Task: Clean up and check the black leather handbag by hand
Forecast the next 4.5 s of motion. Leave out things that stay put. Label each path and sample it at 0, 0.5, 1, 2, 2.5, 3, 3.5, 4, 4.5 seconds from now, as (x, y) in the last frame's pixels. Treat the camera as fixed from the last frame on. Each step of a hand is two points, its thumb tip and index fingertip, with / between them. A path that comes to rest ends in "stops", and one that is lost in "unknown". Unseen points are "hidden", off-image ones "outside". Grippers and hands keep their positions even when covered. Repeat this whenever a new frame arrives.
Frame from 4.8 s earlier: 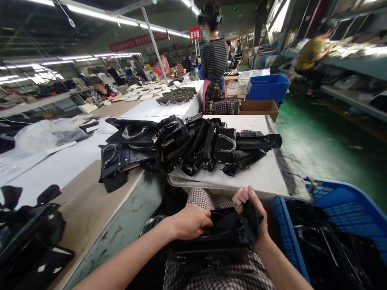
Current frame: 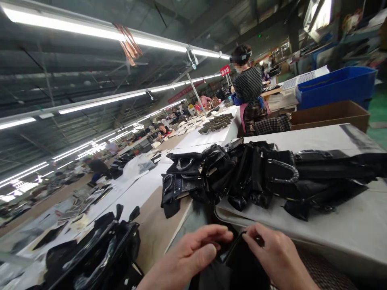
black leather handbag: (236, 267) (243, 273) outside (248, 278) (253, 281) outside (255, 284) (247, 280) (254, 284)
left hand: (214, 245)/(225, 238) (227, 273)/(225, 267) (226, 273)/(225, 270) (233, 258)/(230, 266) (241, 252)/(239, 259) (246, 249)/(245, 258) (249, 253)/(244, 255) (250, 249)/(244, 248) (252, 249)/(248, 250)
right hand: (246, 234)/(249, 244) (242, 235)/(243, 242) (247, 237)/(246, 244) (253, 237)/(253, 242) (257, 237)/(257, 242) (261, 236)/(260, 242) (257, 236)/(258, 244) (257, 241)/(255, 248) (256, 242)/(256, 250)

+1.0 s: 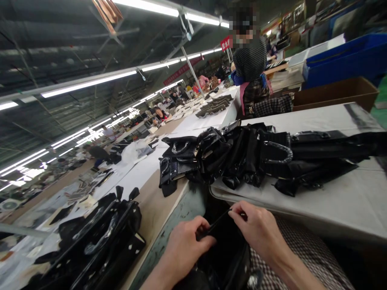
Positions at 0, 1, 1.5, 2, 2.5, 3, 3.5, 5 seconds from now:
black leather handbag: (223, 258) (232, 245) (236, 247) (235, 257) (237, 251) (231, 247) (236, 250) (220, 266)
left hand: (212, 243)/(212, 240) (219, 230)/(217, 236) (227, 225)/(225, 231) (231, 223)/(230, 230) (234, 226)/(230, 227) (236, 222)/(231, 221) (238, 222)/(234, 223) (241, 229)/(234, 222)
right hand: (233, 213)/(233, 218) (240, 212)/(240, 216) (242, 212)/(243, 216) (247, 212)/(246, 216) (243, 212)/(244, 218) (243, 216)/(241, 221) stops

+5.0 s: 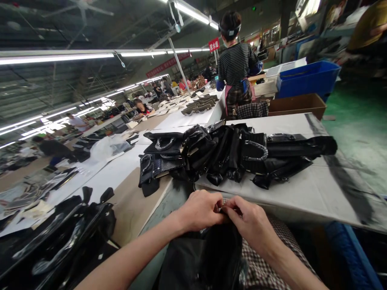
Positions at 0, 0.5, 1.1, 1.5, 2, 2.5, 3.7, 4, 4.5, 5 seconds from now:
black leather handbag: (206, 258) (208, 247) (229, 239) (228, 259) (232, 260) (246, 268) (251, 270) (237, 258) (240, 251) (240, 251)
left hand: (226, 220)/(220, 214) (217, 202)/(216, 205) (210, 194)/(211, 187) (204, 217)/(207, 204) (223, 222)/(227, 216) (247, 222)/(242, 223) (247, 220)/(241, 223) (244, 223)/(238, 223) (237, 216)/(237, 218) (238, 217)/(231, 211)
right hand: (227, 207)/(226, 212) (231, 230)/(240, 201) (245, 220)/(229, 202) (245, 278)/(239, 233) (246, 260)/(238, 235) (254, 259)/(248, 236) (265, 249)/(248, 235) (246, 228)/(234, 218) (249, 228)/(236, 214) (251, 232)/(237, 211)

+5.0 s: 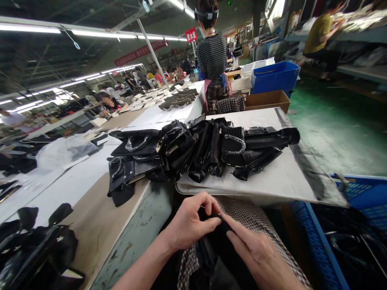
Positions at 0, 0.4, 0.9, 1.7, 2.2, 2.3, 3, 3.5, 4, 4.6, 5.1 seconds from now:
black leather handbag: (221, 259) (212, 256) (213, 250) (214, 251) (214, 251) (215, 252) (204, 237) (214, 247) (217, 256) (228, 265) (225, 269)
left hand: (218, 221)/(210, 216) (214, 226)/(211, 214) (202, 220)/(206, 215) (200, 219)/(206, 214) (204, 216)/(209, 213) (204, 216)/(209, 213) (204, 223)/(207, 213) (193, 214)/(200, 214) (199, 213)/(203, 210) (212, 233)/(205, 199) (202, 238)/(192, 210)
right hand: (232, 234)/(218, 213) (213, 232)/(208, 217) (216, 216)/(207, 209) (216, 215)/(205, 213) (210, 217)/(210, 216) (210, 216)/(209, 217) (216, 217)/(208, 216) (218, 215)/(208, 212) (224, 220)/(211, 209) (229, 215)/(218, 204) (255, 224)/(241, 223)

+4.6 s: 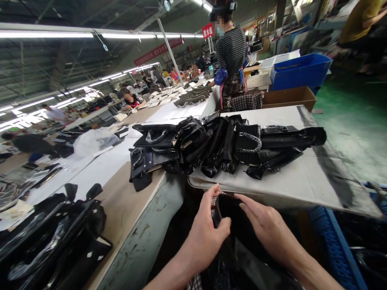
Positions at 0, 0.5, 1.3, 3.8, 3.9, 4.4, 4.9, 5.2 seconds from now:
black leather handbag: (242, 250) (240, 252) (248, 241) hidden (236, 225) (221, 240) (215, 243) (216, 238)
left hand: (227, 220)/(221, 189) (218, 222)/(208, 198) (229, 225)/(219, 197) unknown
right hand: (244, 207)/(233, 196) (271, 216)/(256, 215) (263, 231)/(268, 239) (272, 189)/(265, 185) (263, 193)/(251, 187) (224, 241)/(232, 251) (228, 228)/(234, 238) (229, 214)/(222, 200)

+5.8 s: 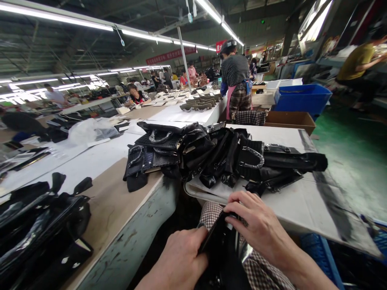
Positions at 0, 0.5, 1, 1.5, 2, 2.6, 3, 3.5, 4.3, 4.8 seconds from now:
black leather handbag: (223, 256) (215, 265) (204, 286) (208, 286) outside (202, 289) (200, 281) (206, 275) (207, 279) (226, 278)
left hand: (202, 257)/(205, 258) (198, 257)/(202, 257) (204, 265)/(200, 256) (205, 267)/(200, 255) (201, 268)/(197, 253) (184, 268)/(183, 267) (180, 255)/(184, 256) (185, 257)/(189, 260) (210, 233)/(202, 238) (202, 286)/outside
right hand: (230, 214)/(226, 214) (223, 217)/(228, 221) (229, 227)/(235, 234) (225, 232)/(227, 228) (220, 234)/(224, 236) (215, 220)/(219, 228) (214, 217)/(216, 225) (216, 216)/(221, 224) (219, 221)/(225, 229) (215, 224)/(224, 227)

